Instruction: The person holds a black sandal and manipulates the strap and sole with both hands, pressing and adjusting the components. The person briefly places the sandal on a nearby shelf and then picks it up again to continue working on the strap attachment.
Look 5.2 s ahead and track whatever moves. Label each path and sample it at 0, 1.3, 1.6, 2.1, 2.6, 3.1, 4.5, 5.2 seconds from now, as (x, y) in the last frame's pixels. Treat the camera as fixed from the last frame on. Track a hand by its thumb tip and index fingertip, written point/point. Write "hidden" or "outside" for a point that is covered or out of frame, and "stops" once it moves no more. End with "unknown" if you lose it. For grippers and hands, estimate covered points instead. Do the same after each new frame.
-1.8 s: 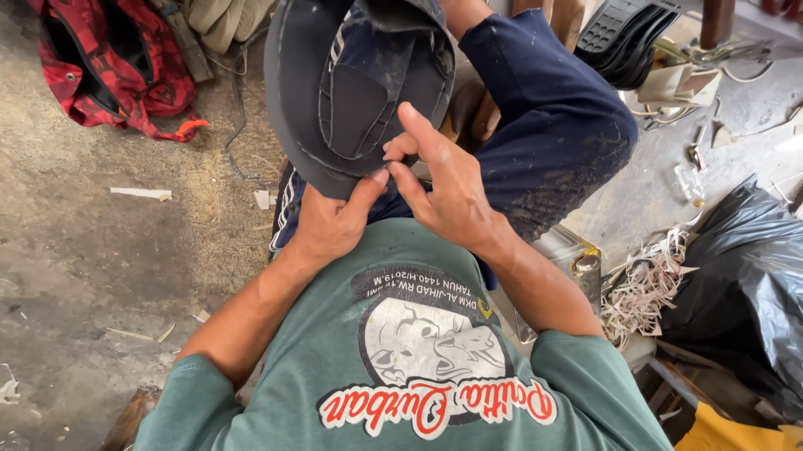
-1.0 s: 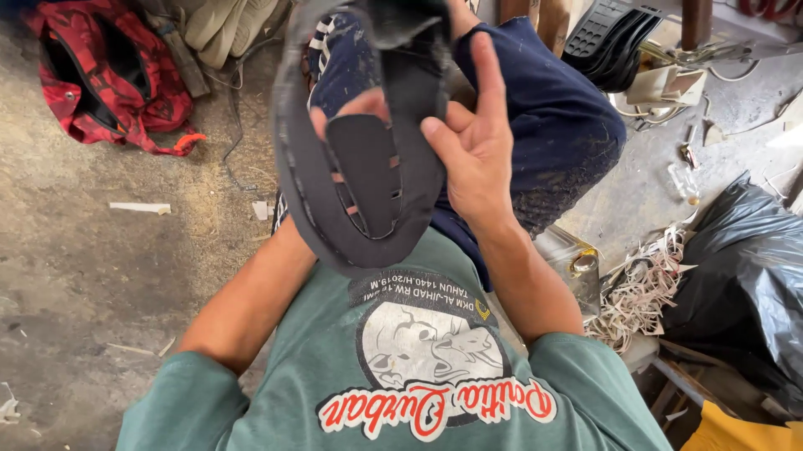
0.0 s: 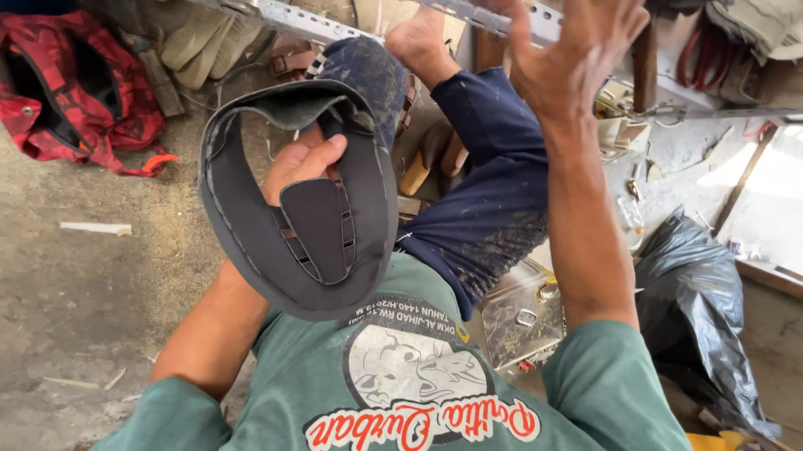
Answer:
black sandal upper: (304, 200) (327, 272) (326, 277) (333, 281) (335, 294) (342, 298) (327, 201) (348, 265)
left hand: (343, 138)/(339, 158) (381, 204)/(376, 187) (386, 204)/(378, 182) (395, 207)/(389, 208) (390, 226)/(387, 229) (378, 220)/(364, 230) (355, 179)/(360, 200) (397, 263)/(383, 275)
right hand: (525, 2)/outside (453, 251)/(438, 233) (446, 246)/(429, 230) (443, 249)/(416, 232) (450, 256)/(422, 247) (448, 267)/(420, 264) unknown

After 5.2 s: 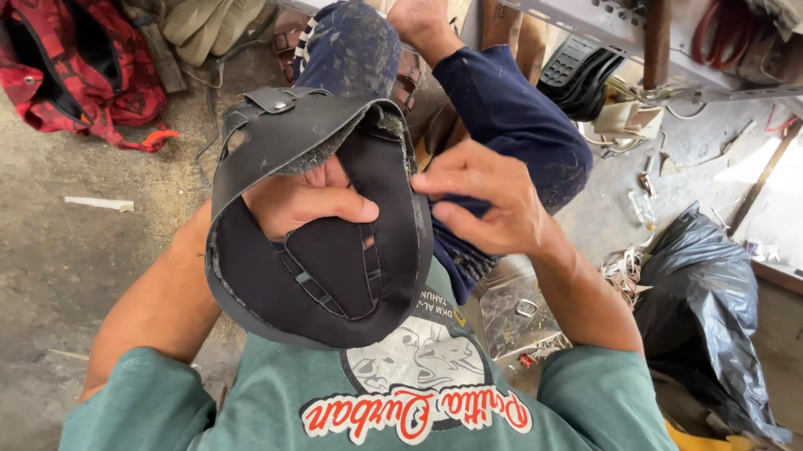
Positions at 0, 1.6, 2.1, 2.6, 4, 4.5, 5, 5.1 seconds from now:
black sandal upper: (321, 225) (315, 163) (300, 140) (297, 129) (299, 187) (257, 85) (250, 74) (246, 74)
left hand: (373, 226)/(359, 238) (351, 154)/(357, 179) (338, 128)/(352, 147) (336, 118)/(349, 138) (340, 186)/(359, 179) (281, 60)/(293, 80) (275, 48)/(290, 67) (275, 49)/(291, 64)
right hand: (435, 208)/(414, 182) (502, 23)/outside outside (541, 8)/outside (420, 244)/(410, 208) (420, 120)/(414, 63) (365, 82)/(337, 37) (361, 88)/(333, 39)

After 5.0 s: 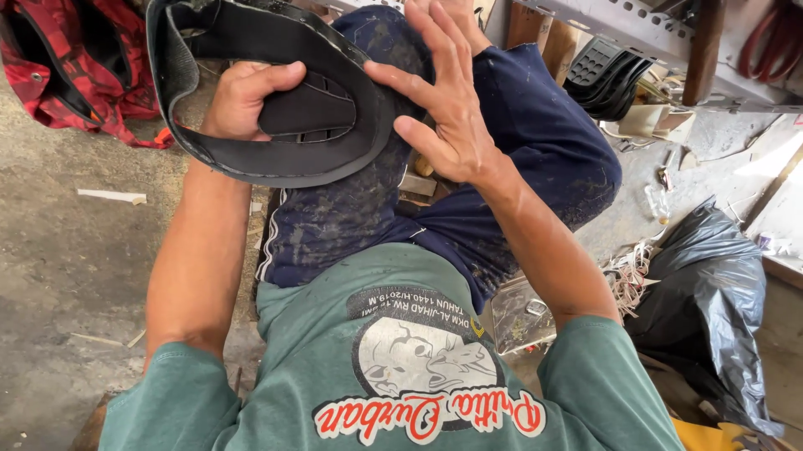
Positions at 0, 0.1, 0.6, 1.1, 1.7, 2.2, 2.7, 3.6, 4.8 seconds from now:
black sandal upper: (271, 94) (268, 95) (267, 91) (274, 109) (236, 132) (210, 136) (179, 141) (270, 126) (279, 123)
left hand: (298, 68)/(312, 85) (298, 69)/(314, 83) (300, 69)/(310, 89) (293, 81)/(307, 102) (256, 101)/(284, 103) (226, 101)/(259, 102) (189, 102)/(228, 134) (295, 109)/(298, 79) (305, 107)/(312, 81)
right hand: (398, 120)/(368, 69) (393, 124)/(363, 70) (386, 155)/(371, 89) (410, 130)/(416, 63) (554, 250)/(533, 229) (376, 146)/(422, 42) (375, 41)/(373, 6) outside (401, 150)/(389, 92)

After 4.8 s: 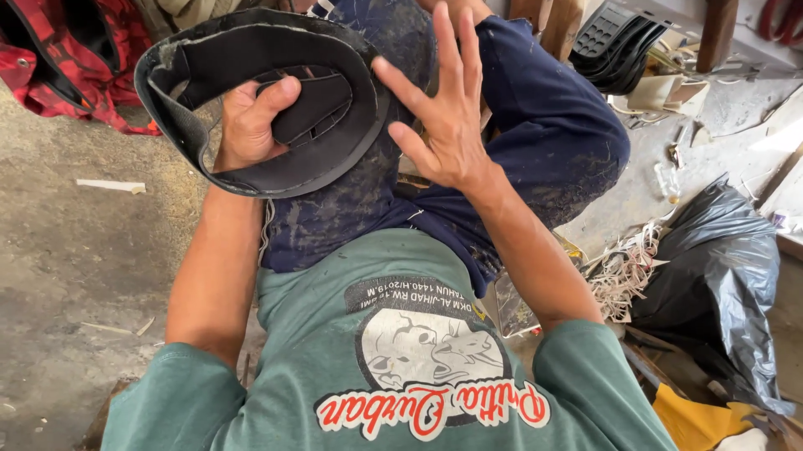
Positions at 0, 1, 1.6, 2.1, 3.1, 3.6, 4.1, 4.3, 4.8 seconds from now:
black sandal upper: (266, 103) (261, 110) (268, 114) (266, 111) (268, 119) (329, 121) (335, 123) (323, 118) (306, 108)
left hand: (292, 84)/(298, 57) (300, 86)/(301, 73) (305, 87)/(306, 76) (309, 85)/(310, 63) (287, 91)/(270, 66) (353, 116)/(355, 84) (356, 116)/(355, 110) (368, 120)/(360, 104) (343, 105)/(335, 66)
right hand: (392, 127)/(377, 65) (364, 131)/(352, 63) (357, 130)/(330, 72) (367, 143)/(347, 74) (415, 152)/(484, 71) (404, 112)/(525, 48) (382, 111)/(441, 50) (398, 116)/(462, 39) outside

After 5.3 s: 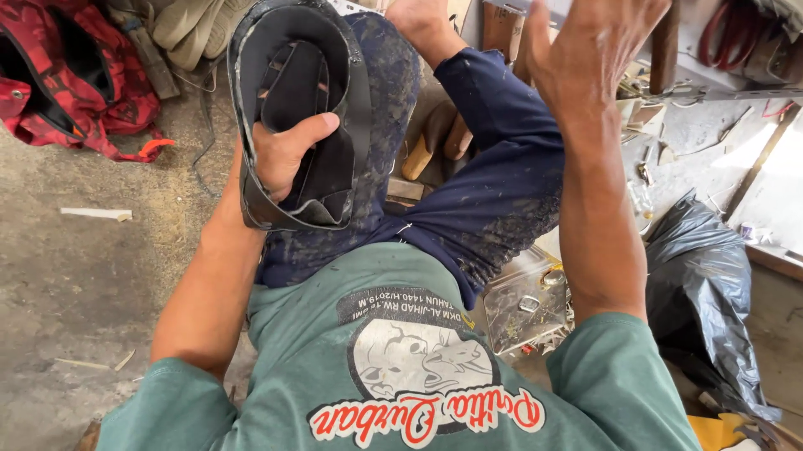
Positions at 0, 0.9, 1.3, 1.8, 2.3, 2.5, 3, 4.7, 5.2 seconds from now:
black sandal upper: (301, 115) (303, 114) (293, 120) (288, 117) (296, 103) (296, 112) (325, 188) (299, 166) (295, 149)
left hand: (331, 116)/(325, 95) (337, 112)/(336, 90) (329, 117)/(326, 89) (325, 107)/(317, 73) (331, 102)/(328, 80) (339, 114)/(337, 84) (383, 193)/(387, 175) (352, 168)/(342, 127) (345, 149)/(342, 113)

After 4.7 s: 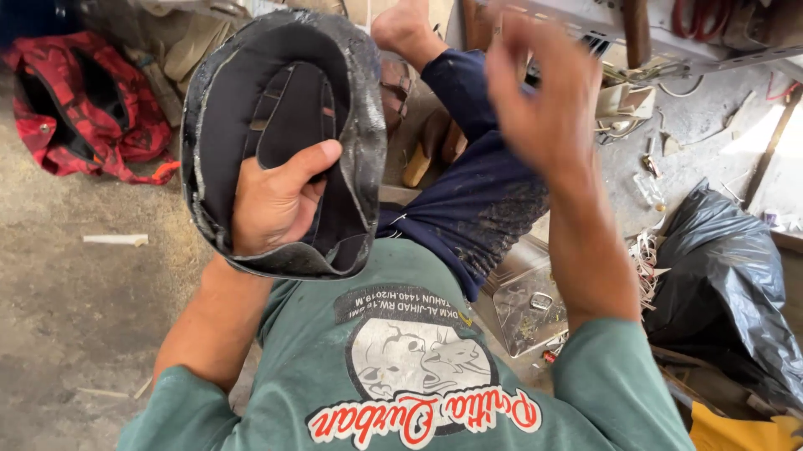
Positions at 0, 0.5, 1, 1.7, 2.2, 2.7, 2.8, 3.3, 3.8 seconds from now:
black sandal upper: (284, 148) (281, 136) (283, 133) (313, 140) (315, 142) (281, 111) (271, 104) (274, 87) (266, 84)
left hand: (333, 146)/(322, 110) (327, 131)/(323, 101) (330, 129)/(326, 96) (357, 143)/(357, 115) (356, 142)/(356, 110) (320, 98)/(311, 81) (312, 90)/(301, 72) (310, 80)/(300, 52) (305, 72)/(295, 41)
right hand: (477, 98)/(453, 80) outside unknown

